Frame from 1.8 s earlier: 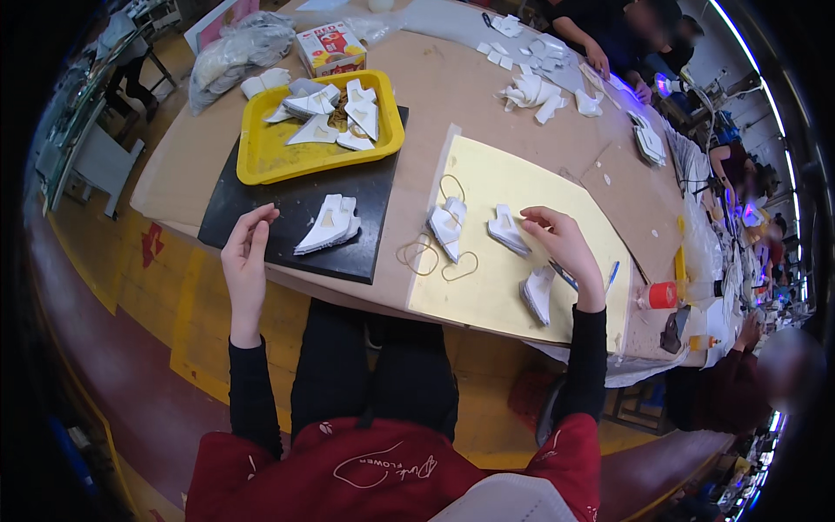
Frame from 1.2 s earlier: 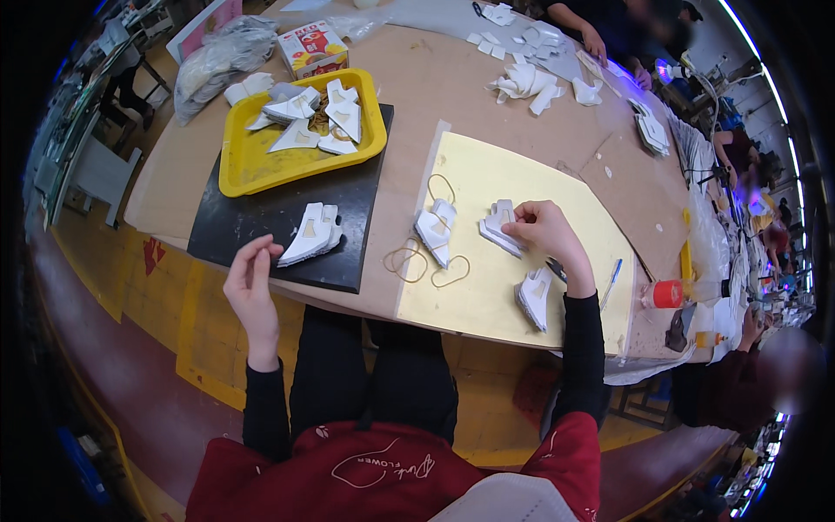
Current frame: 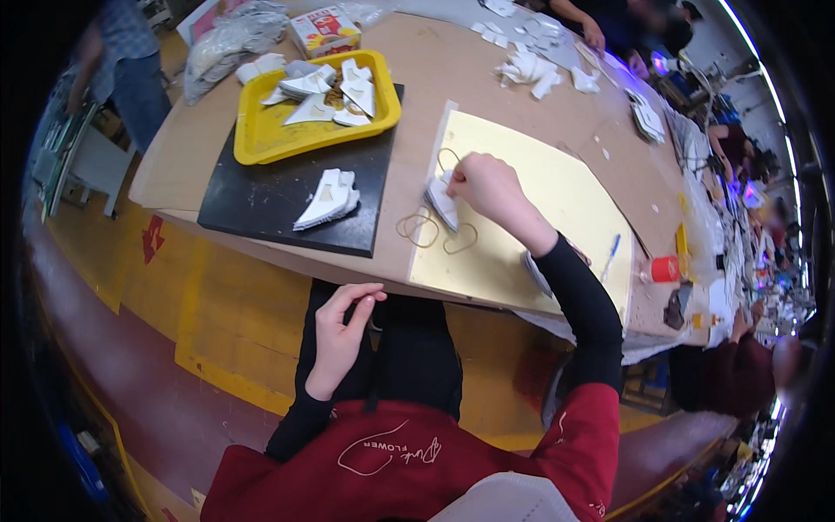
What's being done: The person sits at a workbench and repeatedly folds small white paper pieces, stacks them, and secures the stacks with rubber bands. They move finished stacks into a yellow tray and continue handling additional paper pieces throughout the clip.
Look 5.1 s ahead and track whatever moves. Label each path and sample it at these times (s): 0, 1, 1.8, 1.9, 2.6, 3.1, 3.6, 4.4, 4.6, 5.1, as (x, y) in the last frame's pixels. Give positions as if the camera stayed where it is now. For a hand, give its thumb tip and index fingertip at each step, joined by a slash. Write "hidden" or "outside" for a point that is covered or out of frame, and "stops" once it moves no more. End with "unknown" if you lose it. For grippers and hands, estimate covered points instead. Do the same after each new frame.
thick stack of white cut pieces: (442, 200) (429, 231) (349, 215) (343, 213) (428, 285) (427, 296) (427, 303) (424, 303) (420, 302) (550, 255)
tan rubber band: hidden hidden (476, 196) (470, 204) (426, 224) stops
left hand: (369, 297)/(378, 287) (425, 250)/(422, 220) (338, 233)/(330, 218) (331, 231)/(325, 217) (392, 288)/(392, 250) (406, 316)/(409, 291) (404, 320)/(406, 293) (404, 323)/(400, 293) (409, 323)/(401, 294) (467, 310)/(465, 280)
right hand: (456, 185)/(458, 189) (447, 213)/(453, 214) (460, 211)/(457, 215) (461, 213)/(460, 213) (441, 262)/(414, 250) (453, 281)/(422, 268) (452, 286)/(413, 275) (446, 288)/(412, 273) (429, 309)/(433, 278) (558, 248)/(560, 234)

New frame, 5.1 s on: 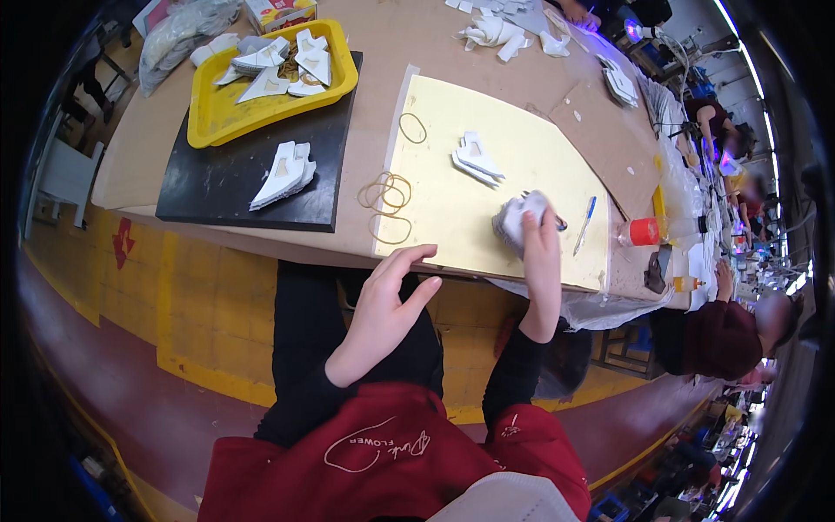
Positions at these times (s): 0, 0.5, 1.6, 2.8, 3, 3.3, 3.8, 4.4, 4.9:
thick stack of white cut pieces: (524, 219) (496, 234) (500, 251) (315, 243) (315, 248) (329, 254) (362, 231) (331, 271) (329, 277)
tan rubber band: (390, 228) (390, 228) (390, 228) (442, 230) (450, 233) (446, 242) hidden hidden hidden
left hand: (439, 281)/(435, 248) (486, 255)/(494, 198) (492, 289)/(496, 217) (274, 242)/(316, 225) (281, 246)/(311, 233) (289, 252)/(326, 235) (330, 219)/(366, 210) (300, 272)/(325, 245) (302, 282)/(323, 248)
right hand: (532, 211)/(534, 197) (491, 245)/(522, 208) (469, 263)/(499, 220) (459, 221)/(460, 215) (459, 229)/(462, 218) (450, 246)/(457, 237) (614, 388)/(626, 370) (587, 291)/(599, 289) (573, 299)/(601, 291)

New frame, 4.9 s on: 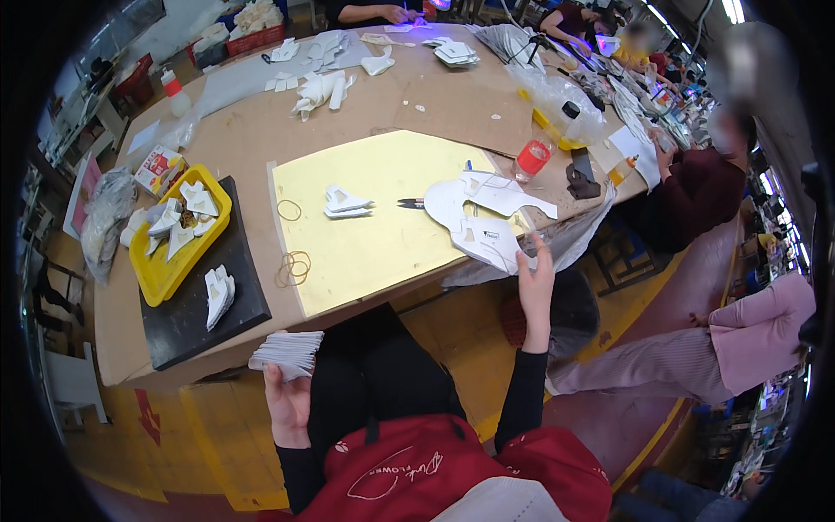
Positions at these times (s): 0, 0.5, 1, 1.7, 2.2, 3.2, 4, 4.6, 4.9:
thick stack of white cut pieces: (288, 354) (304, 355) (306, 358) (331, 294) (311, 259) (321, 279) (293, 308) (366, 368) (355, 358)
large white shoe upper: (480, 215) (483, 220) (452, 198) (395, 223) stops
tan rubber band: hidden hidden hidden hidden hidden hidden (397, 306) (362, 357) (329, 391)
left hand: (267, 365)/(276, 335) (291, 369)/(291, 334) (299, 377)/(290, 337) (342, 312)/(306, 272) (329, 276)/(292, 243) (326, 302)/(303, 258) (289, 327)/(289, 291) (340, 371)/(360, 351) (364, 357)/(359, 340)
right hand: (510, 257)/(533, 234) (502, 249)/(518, 237) (482, 219)/(483, 210) (326, 312)/(330, 261) (318, 264)/(328, 218) (305, 308)/(329, 251) (383, 333)/(381, 287) (380, 396)/(332, 355) (367, 407)/(332, 406)

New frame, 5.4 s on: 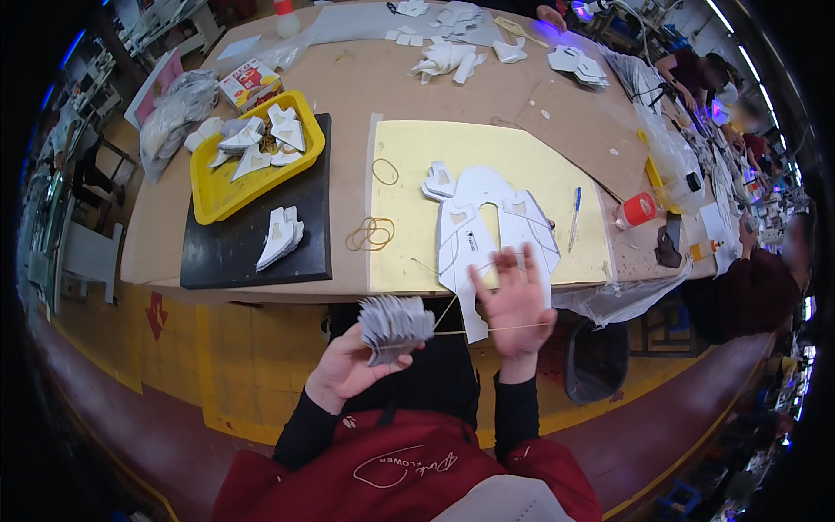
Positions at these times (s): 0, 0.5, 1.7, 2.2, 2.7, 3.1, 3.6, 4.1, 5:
thick stack of white cut pieces: (395, 326) hidden (421, 324) (395, 307) stops
tan rubber band: (467, 326) (426, 390) (413, 316) (387, 313) (398, 314) (404, 316) (400, 311) stops
left hand: (367, 328)/(402, 312) (426, 370)/(437, 363) (420, 347)/(406, 298) (406, 325)/(376, 286) (399, 328)/(385, 287) (406, 326)/(383, 289) (409, 323)/(390, 284) (409, 327)/(389, 280) (400, 325)/(389, 283)
right hand: (553, 319)/(522, 250) (431, 413)/(423, 406) (432, 306)/(423, 288) (420, 334)/(426, 328) (415, 334)/(420, 332) (421, 337)/(430, 333) (437, 362)/(436, 334) (509, 350)/(457, 296) (419, 326)/(438, 270)

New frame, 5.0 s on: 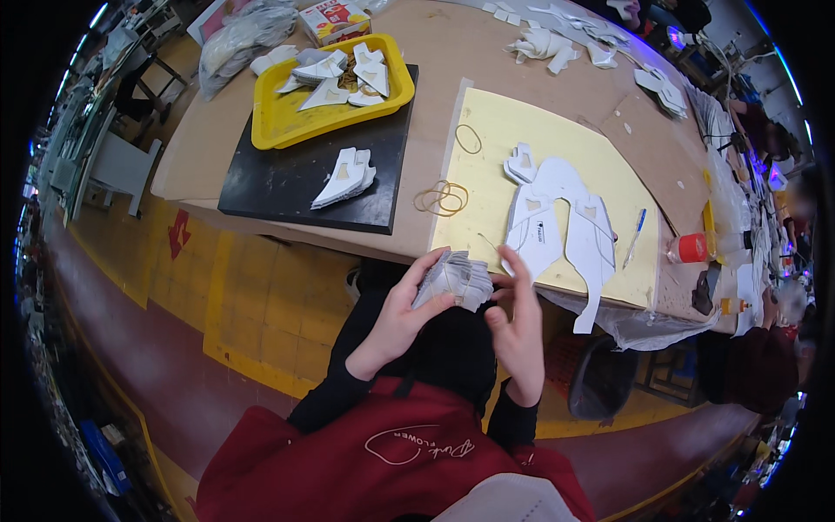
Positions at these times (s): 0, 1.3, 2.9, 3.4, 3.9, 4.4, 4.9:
thick stack of white cut pieces: (454, 281) (594, 164) (535, 109) stops
small stack of white cut pieces: (519, 164) (519, 164) hidden hidden (522, 172) (501, 161) (493, 165)
thin white cut piece: (326, 94) (326, 94) (357, 84) (479, 176) (476, 180) (476, 180) hidden
left hand: (453, 299)/(448, 253) (152, 483)/(161, 515) (321, 158)/(330, 174) (312, 156)/(321, 170) (276, 503)/(300, 515) (302, 500)/(316, 491) (319, 188)/(324, 190)
right hand: (475, 304)/(505, 252) (620, 158)/(614, 144) (377, 71)/(382, 66) (493, 152)/(489, 142) (524, 181)/(528, 159) (508, 150)/(506, 147) (463, 201)/(444, 176)

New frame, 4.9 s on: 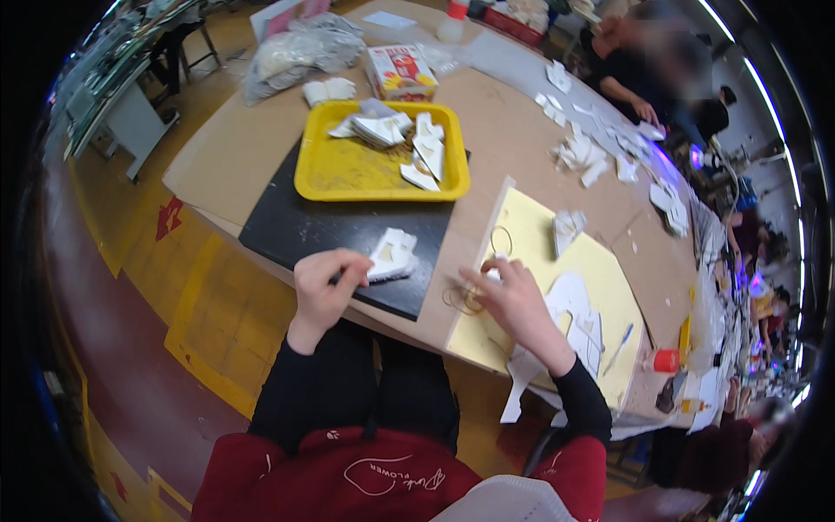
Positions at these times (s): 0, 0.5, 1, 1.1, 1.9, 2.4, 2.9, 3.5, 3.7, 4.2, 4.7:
small stack of white cut pieces: (519, 272) (511, 276) (502, 280) stops
flat stack of white cut pieces: (429, 144) (429, 144) (429, 144) (429, 147) (422, 148) (408, 157) stops
banded white bundle: (382, 129) (382, 129) (382, 129) (382, 129) (382, 129) (384, 118) (377, 172) stops
banded pale grey bundle: (376, 110) (376, 110) (376, 110) (376, 110) (376, 110) (374, 113) (373, 116) (347, 226) (351, 304) (387, 346) (456, 306)
left hand: (363, 262)/(366, 265) (357, 219)/(353, 228) (355, 215)/(349, 225) (357, 213)/(351, 224) (358, 216)/(354, 226) (363, 218)/(358, 227) (361, 216)/(356, 226) (335, 256)/(353, 224) (332, 309)/(357, 261) (364, 340)/(386, 305) (390, 263)/(363, 226)
right hand: (483, 298)/(473, 273) (485, 289)/(486, 280) (463, 156)/(460, 142) (437, 150)/(432, 132) (448, 128)/(447, 115) (397, 135)/(400, 111) (384, 131)/(386, 109) (383, 230)/(363, 217) (391, 341)/(376, 325) (406, 361)/(414, 324) (465, 319)/(475, 300)

